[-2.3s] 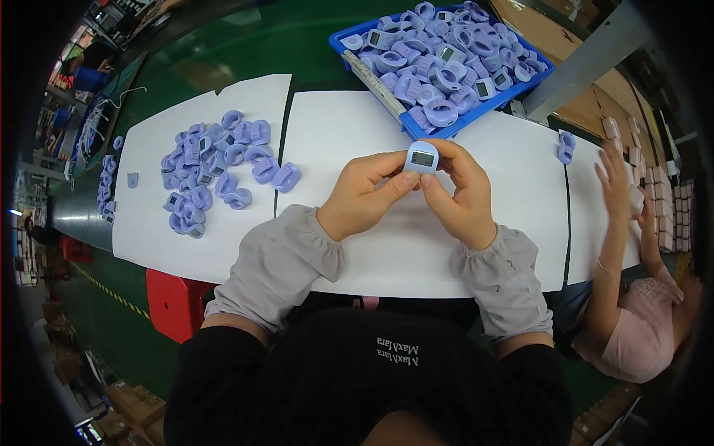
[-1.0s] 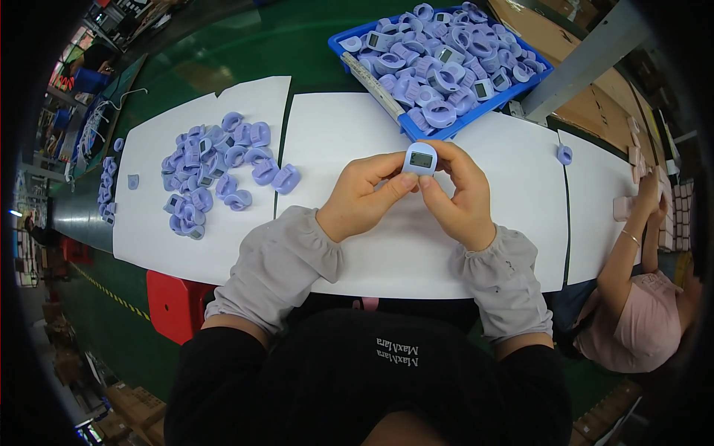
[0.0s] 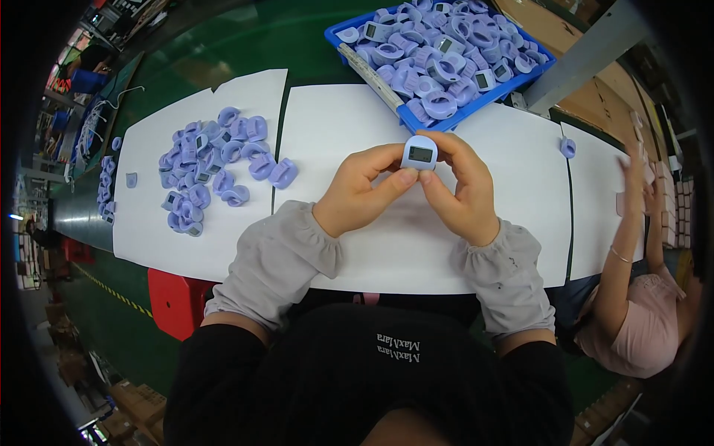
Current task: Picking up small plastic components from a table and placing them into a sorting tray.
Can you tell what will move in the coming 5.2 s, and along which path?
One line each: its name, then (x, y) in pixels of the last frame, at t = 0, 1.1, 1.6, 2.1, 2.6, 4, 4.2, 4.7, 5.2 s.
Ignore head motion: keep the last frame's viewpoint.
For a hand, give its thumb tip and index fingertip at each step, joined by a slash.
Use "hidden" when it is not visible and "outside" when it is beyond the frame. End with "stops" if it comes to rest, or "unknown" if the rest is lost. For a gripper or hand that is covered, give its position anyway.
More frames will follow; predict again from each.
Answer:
lavender finger counter with display: (419, 154) (421, 152) (419, 151) (420, 150) (418, 150) (418, 150) (418, 150) (422, 150) (397, 131)
left hand: (410, 170)/(424, 155) (404, 161)/(424, 159) (405, 160)/(427, 164) (403, 159)/(425, 162) (406, 168)/(423, 153) (407, 163)/(425, 151) (402, 159)/(425, 150) (404, 162)/(425, 152) (392, 155)/(402, 138)
right hand: (424, 174)/(422, 133) (421, 174)/(422, 133) (417, 174)/(420, 132) (414, 176)/(420, 131) (412, 176)/(420, 127) (421, 175)/(422, 126) (424, 171)/(421, 129) (425, 172)/(420, 133) (439, 167)/(445, 124)

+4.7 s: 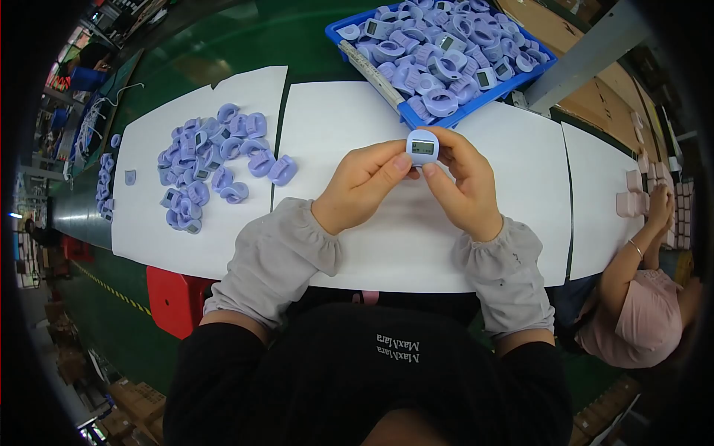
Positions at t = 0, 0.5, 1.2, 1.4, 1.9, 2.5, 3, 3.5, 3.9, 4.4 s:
lavender finger counter with display: (423, 147) (399, 127) (586, 164) stops
lavender finger counter with display: (283, 169) (283, 169) (294, 159) (381, 146) (407, 158) (417, 153) stops
left hand: (404, 159)/(426, 149) (393, 153)/(403, 136) (293, 160)/(287, 157) (363, 146)/(371, 137) (394, 150)/(408, 136) (410, 171)/(426, 156) (407, 172)/(424, 158) stops
right hand: (426, 169)/(422, 131) (440, 165)/(447, 121) (584, 151)/(599, 138) (495, 145)/(498, 115) (402, 187)/(401, 139) (419, 178)/(417, 131) unknown

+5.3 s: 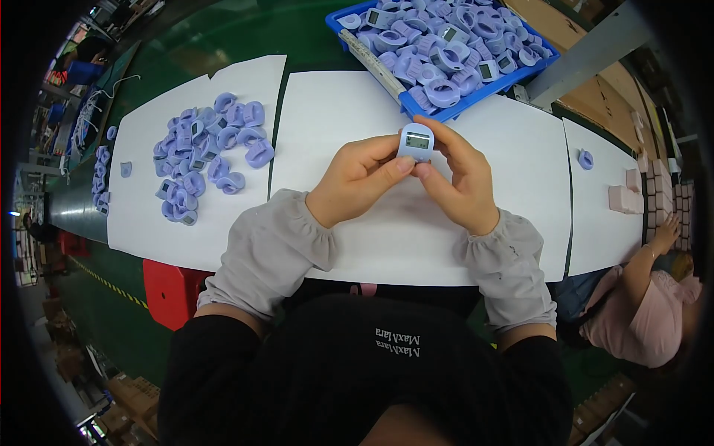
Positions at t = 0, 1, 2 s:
lavender finger counter with display: (260, 154) (260, 154) (341, 115)
left hand: (407, 160)/(425, 146) (409, 153)/(429, 138) (329, 122)/(330, 112)
right hand: (419, 170)/(418, 119) (420, 158)/(419, 120) (401, 83)/(384, 59)

